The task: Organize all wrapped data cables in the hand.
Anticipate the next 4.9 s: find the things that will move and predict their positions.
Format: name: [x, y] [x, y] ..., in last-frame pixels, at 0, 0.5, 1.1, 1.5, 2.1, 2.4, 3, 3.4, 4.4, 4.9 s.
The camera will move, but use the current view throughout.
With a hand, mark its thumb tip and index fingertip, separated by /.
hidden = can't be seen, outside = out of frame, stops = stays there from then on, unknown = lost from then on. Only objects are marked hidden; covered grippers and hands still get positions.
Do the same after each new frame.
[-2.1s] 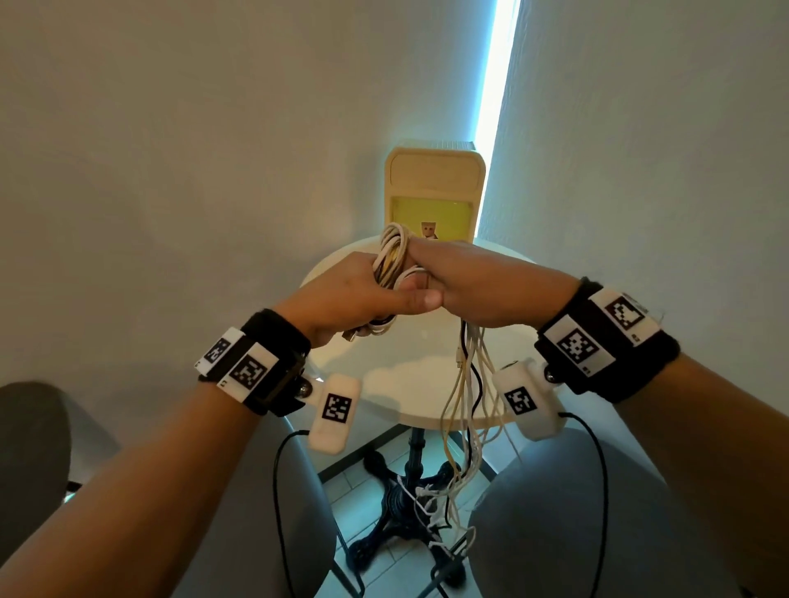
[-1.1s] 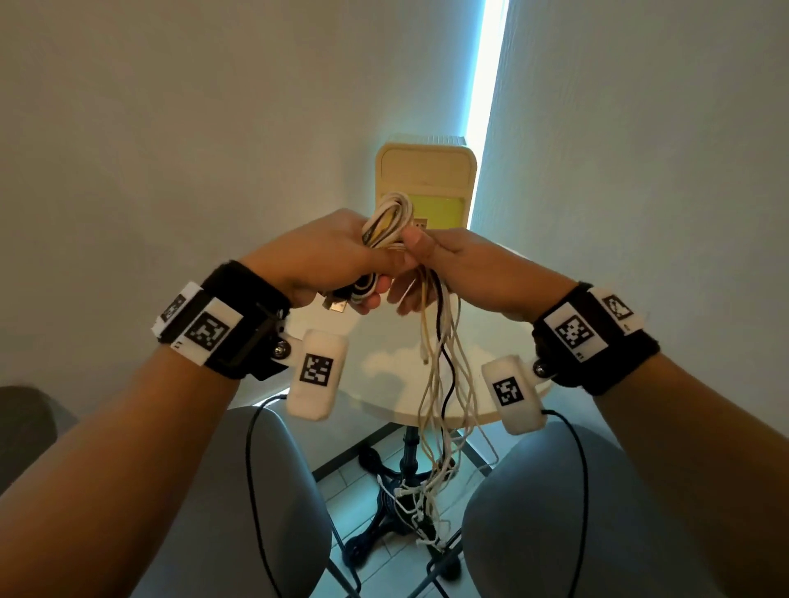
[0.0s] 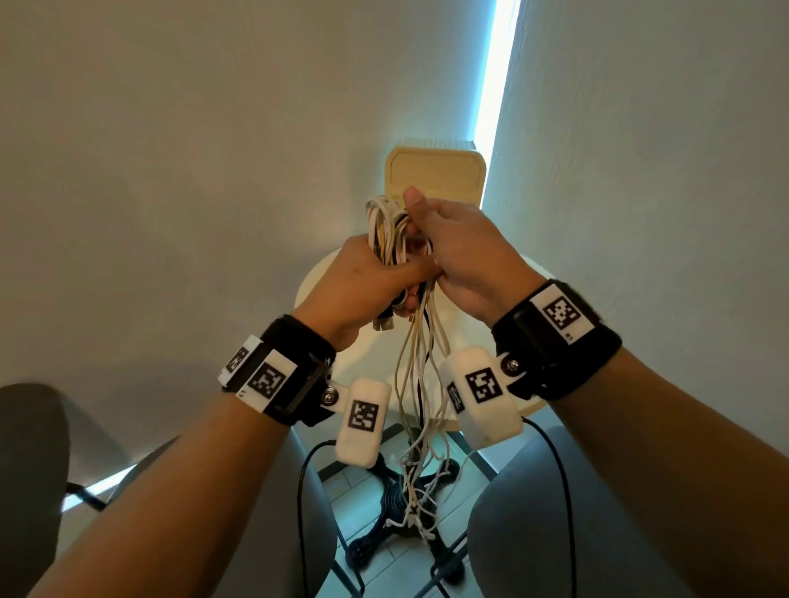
bundle of white and black data cables: [392, 253] [386, 249] [393, 259] [395, 265] [429, 282] [432, 285] [386, 251] [359, 231] [394, 278] [388, 260]
left hand: [431, 260]/[416, 277] [426, 263]/[408, 273] [426, 274]/[414, 281] [427, 273]/[432, 278] [463, 314]/[452, 312] [444, 297]/[447, 307] [425, 251]/[416, 263] [399, 199]/[386, 232] [429, 312]/[411, 306] [421, 273]/[423, 274]
right hand: [410, 191]/[393, 226] [409, 220]/[422, 245] [404, 218]/[403, 228] [399, 221]/[406, 237] [385, 173]/[395, 238] [424, 175]/[428, 224] [418, 186]/[394, 238] [380, 293]/[378, 320] [407, 269]/[433, 251] [422, 234]/[433, 260]

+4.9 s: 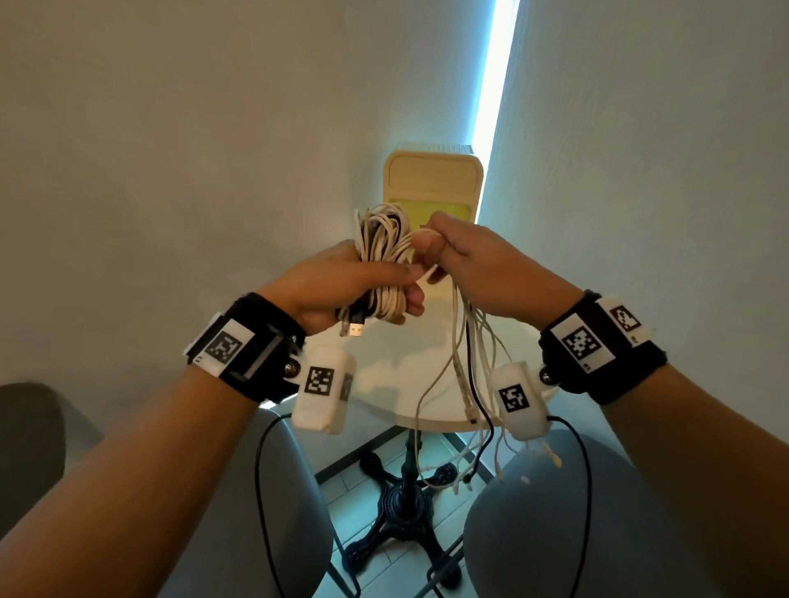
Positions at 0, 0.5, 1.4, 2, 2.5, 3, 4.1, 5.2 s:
bundle of white and black data cables: [385, 261] [391, 257] [390, 265] [422, 289] [427, 278] [413, 328] [384, 253] [384, 289]
left hand: [417, 275]/[419, 276] [441, 266]/[433, 275] [430, 285]/[431, 287] [455, 325]/[448, 313] [453, 316]/[446, 297] [448, 296]/[439, 299] [419, 243]/[415, 254] [432, 318]/[414, 303]
right hand: [419, 236]/[430, 262] [417, 208]/[394, 224] [397, 222]/[416, 240] [375, 193]/[396, 260] [410, 178]/[403, 246] [373, 213]/[400, 267] [388, 248]/[385, 267] [413, 298]/[425, 306]

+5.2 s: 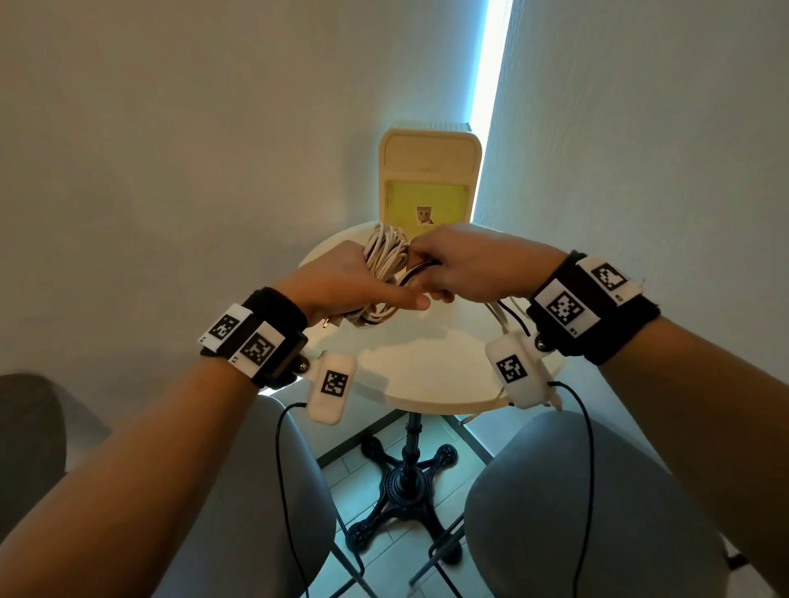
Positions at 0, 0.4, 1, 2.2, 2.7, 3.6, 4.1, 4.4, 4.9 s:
bundle of white and black data cables: [382, 271] [378, 268] [362, 239] [379, 249] [382, 245] [395, 247] [408, 254] [419, 266] [420, 278]
left hand: [432, 300]/[412, 285] [405, 297]/[398, 290] [400, 245]/[394, 251] [419, 268]/[418, 257] [418, 260]/[413, 252] [433, 248]/[444, 253] [446, 268]/[445, 268] [456, 292]/[458, 281] [447, 307]/[451, 285]
right hand: [412, 281]/[424, 288] [397, 268]/[423, 265] [416, 233]/[424, 258] [393, 185]/[382, 212] [401, 206]/[406, 204] [396, 182]/[405, 198] [387, 180]/[389, 199] [371, 173]/[381, 242] [398, 209]/[398, 253]

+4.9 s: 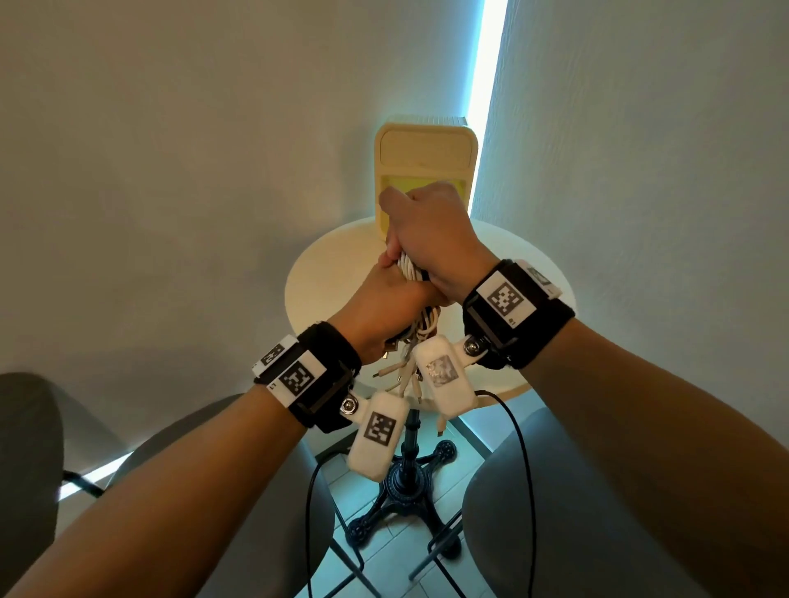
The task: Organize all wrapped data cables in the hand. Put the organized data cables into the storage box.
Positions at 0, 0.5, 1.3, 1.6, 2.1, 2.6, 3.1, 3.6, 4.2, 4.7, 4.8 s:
bundle of white and black data cables: [414, 274] [368, 226] [367, 233] [372, 244] [378, 264] [380, 267] [376, 253] [365, 256] [368, 254] [333, 241] [334, 240]
left hand: [442, 303]/[446, 281] [412, 220]/[403, 236] [395, 250]/[380, 252] [404, 245]/[390, 260] [419, 289]/[409, 278] [410, 297]/[415, 276] [407, 272]/[421, 257] [399, 266]/[404, 257] [402, 259]/[401, 258] [360, 223]/[361, 229] [366, 229]/[365, 234]
right hand: [393, 205]/[392, 249] [366, 258]/[365, 259] [399, 312]/[407, 310] [402, 303]/[417, 291] [401, 273]/[424, 242] [402, 296]/[378, 220] [418, 280]/[384, 216] [409, 220]/[409, 223] [414, 222]/[397, 218] [375, 297]/[386, 286] [378, 278]/[389, 272]

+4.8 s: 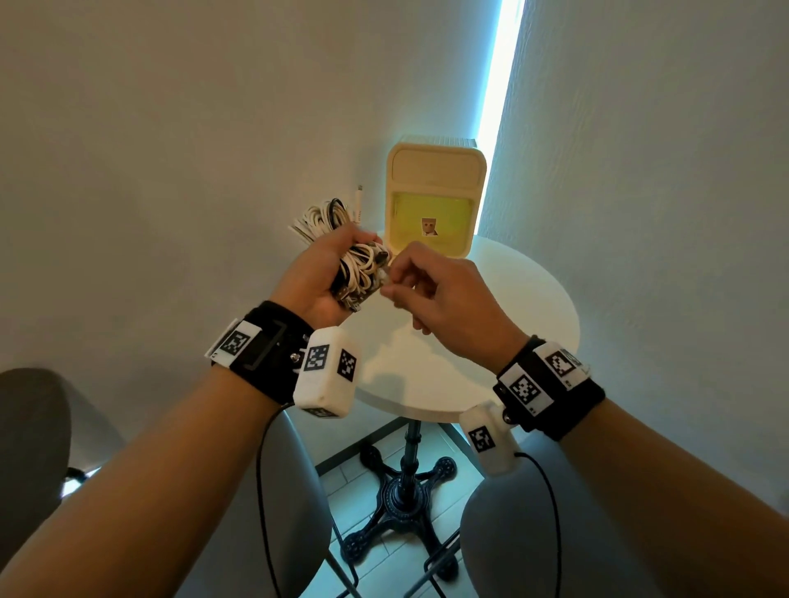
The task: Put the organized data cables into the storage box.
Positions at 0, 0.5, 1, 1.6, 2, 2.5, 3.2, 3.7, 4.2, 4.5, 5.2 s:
bundle of white and black data cables: [346, 252] [381, 264] [382, 265] [404, 280] [414, 295] [390, 260] [400, 258] [403, 263] [391, 265] [407, 284] [435, 276]
left hand: [377, 242]/[376, 247] [409, 273]/[414, 272] [413, 274]/[418, 269] [440, 295]/[438, 285] [447, 314]/[445, 306] [429, 258]/[431, 258] [436, 265]/[432, 279] [439, 269]/[437, 264] [420, 269]/[421, 266] [435, 301]/[438, 284] [450, 293]/[451, 282]
right hand: [386, 289]/[397, 284] [411, 272]/[431, 278] [417, 274]/[415, 274] [376, 205]/[370, 219] [376, 216]/[389, 265] [391, 249]/[398, 249] [376, 326]/[380, 333] [404, 278]/[399, 306] [439, 252]/[413, 231] [361, 215]/[368, 242] [408, 205]/[413, 243]

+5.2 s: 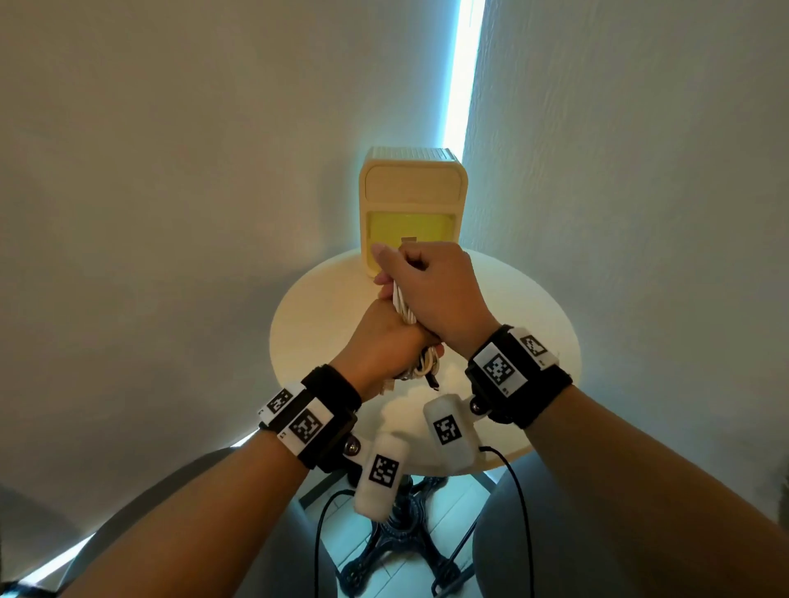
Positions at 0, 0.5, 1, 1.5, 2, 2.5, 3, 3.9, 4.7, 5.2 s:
bundle of white and black data cables: [412, 321] [423, 314] [369, 232] [354, 121] [401, 146] [404, 147] [404, 148] [425, 124] [421, 173] [412, 181]
cream and yellow storage box: [412, 213] [412, 213] [412, 213] [411, 220] [406, 251] [407, 252] [405, 254] [399, 248] stops
cream top drawer of the storage box: [413, 186] [413, 186] [413, 186] [413, 186] [413, 186] [414, 215] [419, 228] [403, 237] stops
left hand: [429, 335]/[429, 323] [444, 314]/[444, 314] [390, 254]/[384, 252] [366, 155]/[361, 140] [388, 165]/[385, 157] [392, 172]/[387, 162] [395, 171]/[392, 159] [431, 168]/[410, 154] [452, 196]/[422, 183] [438, 224]/[390, 190]
right hand: [376, 250]/[386, 288] [394, 251]/[434, 276] [422, 187]/[431, 199] [453, 175]/[437, 162] [455, 197]/[435, 183] [422, 236]/[418, 248] [417, 256]/[413, 261] [432, 209]/[422, 181] [428, 216]/[420, 187] [448, 216]/[414, 185]

